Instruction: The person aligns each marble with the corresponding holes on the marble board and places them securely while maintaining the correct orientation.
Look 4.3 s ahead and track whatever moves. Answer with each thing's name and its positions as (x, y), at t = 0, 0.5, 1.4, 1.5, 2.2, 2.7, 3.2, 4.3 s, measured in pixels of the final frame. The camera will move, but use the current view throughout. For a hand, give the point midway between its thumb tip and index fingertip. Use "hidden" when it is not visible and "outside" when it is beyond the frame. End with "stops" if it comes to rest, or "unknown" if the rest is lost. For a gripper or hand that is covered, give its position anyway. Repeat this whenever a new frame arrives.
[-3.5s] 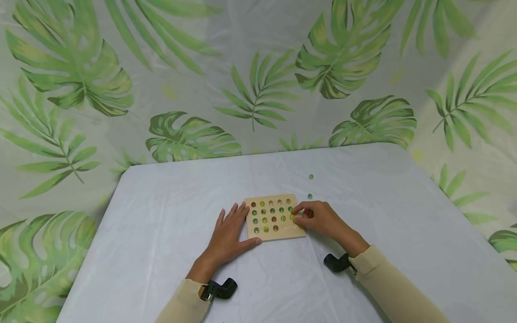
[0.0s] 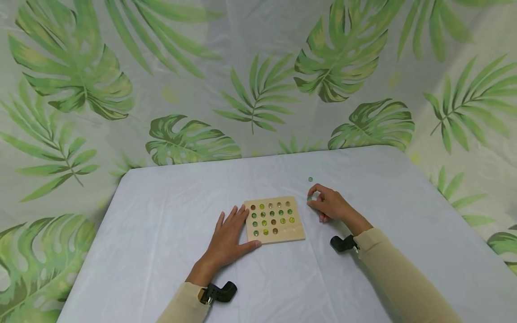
green glass marble: (309, 198) (309, 199) (305, 201) (304, 202) (298, 211) (292, 215) (288, 222) (284, 228)
right hand: (311, 200) (311, 200) (307, 202) (306, 203) (301, 212) (296, 217) (292, 222) (286, 229)

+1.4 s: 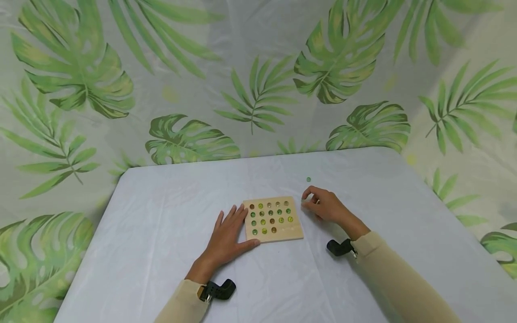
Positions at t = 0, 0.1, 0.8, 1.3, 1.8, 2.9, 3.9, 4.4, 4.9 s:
green glass marble: (304, 200) (303, 201) (297, 210) (291, 215) (287, 221) (283, 227) stops
right hand: (305, 202) (304, 202) (300, 211) (294, 216) (290, 222) (285, 228) (287, 226) (296, 206) (303, 190)

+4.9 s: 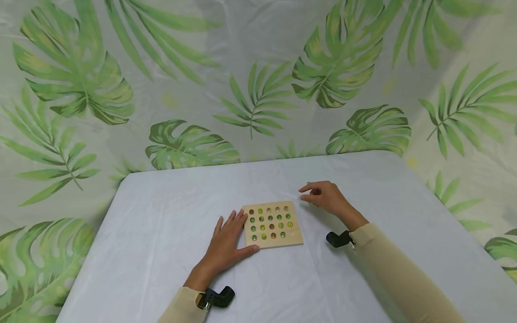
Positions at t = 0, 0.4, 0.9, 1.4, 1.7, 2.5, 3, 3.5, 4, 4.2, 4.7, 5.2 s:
green glass marble: (308, 183) (308, 183) (308, 183) (309, 184) (310, 186) (308, 187) (306, 188) (300, 196) (297, 209) (294, 214) (292, 225) (293, 233)
right hand: (303, 194) (306, 186) (311, 183) (312, 184) (312, 186) (311, 186) (309, 188) (302, 196) (299, 209) (297, 214) (296, 226) (296, 232)

